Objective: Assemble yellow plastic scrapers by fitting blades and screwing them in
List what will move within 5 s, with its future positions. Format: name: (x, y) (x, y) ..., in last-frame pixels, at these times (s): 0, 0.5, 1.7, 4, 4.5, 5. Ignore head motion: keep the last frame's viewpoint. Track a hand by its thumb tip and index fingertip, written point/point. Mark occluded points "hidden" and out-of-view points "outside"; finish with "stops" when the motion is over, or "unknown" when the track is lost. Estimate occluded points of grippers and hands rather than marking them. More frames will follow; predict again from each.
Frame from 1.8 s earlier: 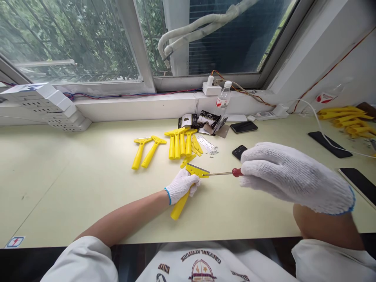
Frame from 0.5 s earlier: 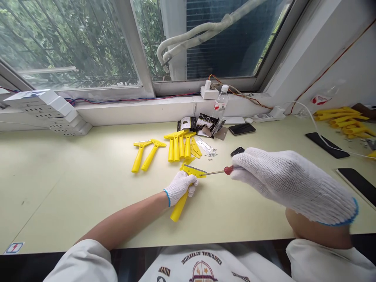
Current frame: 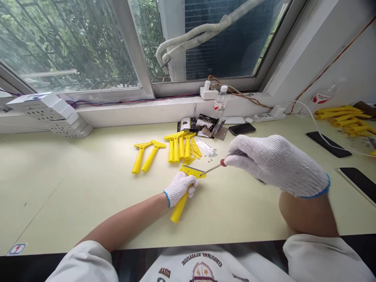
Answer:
right hand: (228, 159)/(234, 158) (227, 168)/(231, 163) (233, 162)/(229, 165) (229, 162)/(226, 163) (225, 167)/(232, 165) (226, 164)/(229, 160)

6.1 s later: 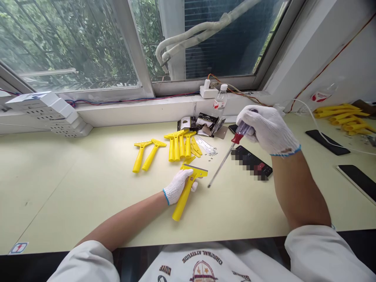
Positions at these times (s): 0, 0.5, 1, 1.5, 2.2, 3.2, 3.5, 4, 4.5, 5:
red-handled screwdriver: (231, 149) (231, 167) stops
left hand: (194, 171)/(197, 174) (200, 179)/(201, 175) (195, 170)/(197, 173) (195, 176)/(198, 173) (201, 184)/(202, 176) (195, 182)/(194, 177) (200, 184)/(198, 176) (197, 176)/(199, 169) stops
right hand: (236, 119)/(237, 128) (218, 147)/(223, 148) (218, 154)/(215, 155) (218, 153)/(216, 155) (216, 157)/(216, 157) (212, 160)/(215, 156) (212, 160)/(214, 156) (212, 160)/(212, 154) (210, 159)/(210, 153) (208, 162)/(205, 164)

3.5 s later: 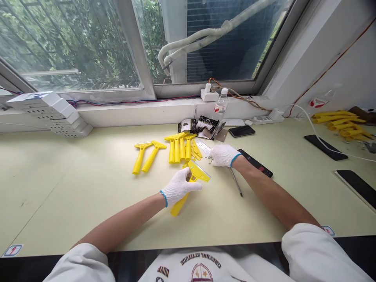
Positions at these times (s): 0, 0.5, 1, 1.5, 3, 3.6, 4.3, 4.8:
left hand: (200, 186)/(198, 178) (197, 178)/(199, 171) (197, 178)/(198, 170) (197, 178)/(199, 171) (197, 180)/(196, 175) (198, 182)/(196, 177) (193, 172)/(193, 175) (192, 170)/(192, 172)
right hand: (212, 163)/(215, 158) (212, 162)/(212, 156) (211, 162)/(211, 156) (209, 164)/(206, 167) (201, 175)/(197, 170) (199, 178)/(193, 172) (200, 177)/(200, 180) (196, 174)/(198, 175)

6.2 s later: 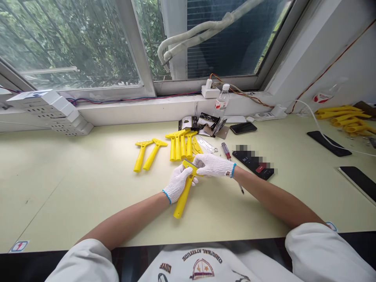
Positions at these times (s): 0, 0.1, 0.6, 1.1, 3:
left hand: (194, 167)/(194, 169) (194, 167)/(194, 169) (199, 175)/(198, 171) stops
right hand: (200, 172)/(197, 169) (200, 172)/(197, 168) (200, 169)/(198, 166) (195, 174)/(205, 173) (207, 162)/(205, 163)

